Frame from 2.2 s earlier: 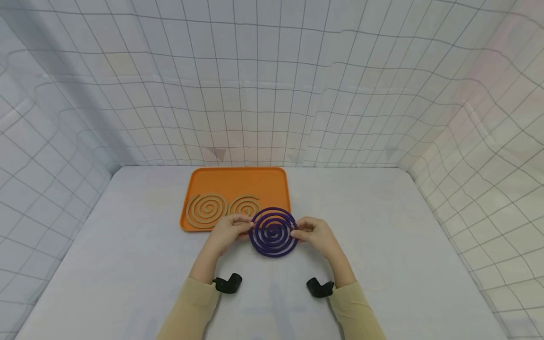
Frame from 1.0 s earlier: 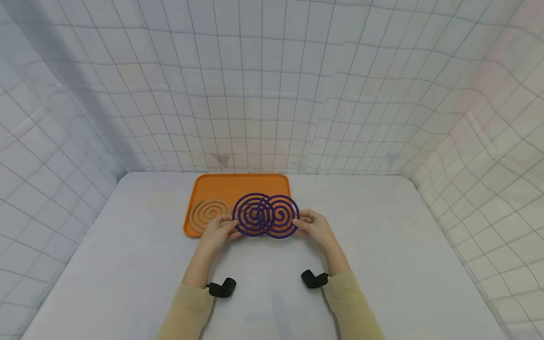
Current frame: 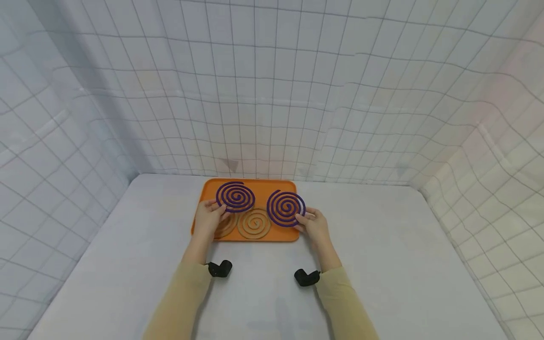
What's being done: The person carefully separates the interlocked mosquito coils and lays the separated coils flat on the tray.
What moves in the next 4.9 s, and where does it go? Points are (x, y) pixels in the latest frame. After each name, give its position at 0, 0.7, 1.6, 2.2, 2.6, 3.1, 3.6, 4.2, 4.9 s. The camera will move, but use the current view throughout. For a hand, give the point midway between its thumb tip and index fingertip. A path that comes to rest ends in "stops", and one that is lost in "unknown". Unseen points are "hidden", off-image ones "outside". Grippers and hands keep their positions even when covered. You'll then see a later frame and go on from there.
purple mosquito coil: (286, 209) (285, 210) (286, 211) (287, 205) (284, 200) stops
left hand: (212, 203) (219, 199) (203, 198) (189, 209) stops
right hand: (291, 211) (290, 212) (290, 212) (291, 204) (288, 199) (283, 202) (268, 213) (258, 223) (269, 221)

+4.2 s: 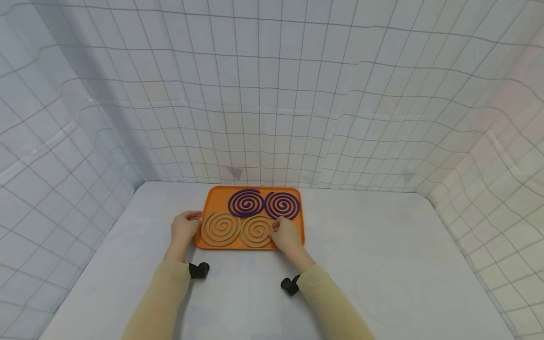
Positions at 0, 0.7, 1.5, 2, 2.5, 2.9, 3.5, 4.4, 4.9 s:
tan mosquito coil: (220, 229) (220, 229) (220, 229) (220, 229) (220, 229) (220, 229) (221, 231) (227, 230) (233, 230)
left hand: (193, 217) (192, 216) (193, 215) (210, 204) (221, 206) (211, 207) (206, 215) (219, 207) (225, 208)
right hand: (262, 230) (273, 228) (294, 222) stops

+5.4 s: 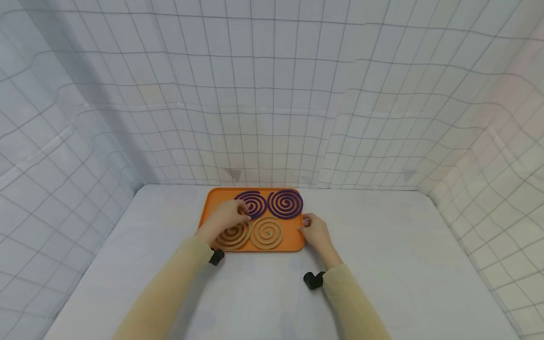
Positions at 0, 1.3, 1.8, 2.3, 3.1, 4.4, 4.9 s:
tan mosquito coil: (232, 232) (227, 229) (219, 226) (218, 227) (218, 227) (222, 232) (223, 232)
left hand: (239, 216) (250, 229) (240, 225) (264, 213) (255, 211) (208, 219) (217, 218)

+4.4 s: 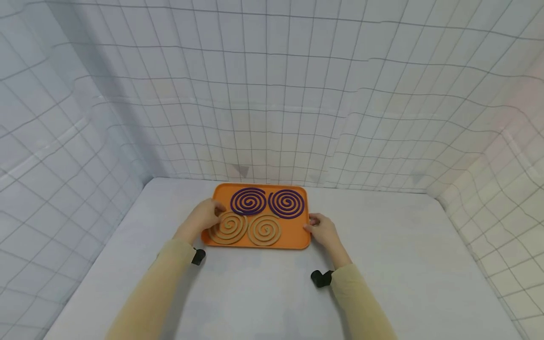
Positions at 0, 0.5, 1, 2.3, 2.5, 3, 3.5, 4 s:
left hand: (215, 215) (224, 214) (225, 212) (219, 211) (222, 210) (247, 233) (247, 238) (215, 236)

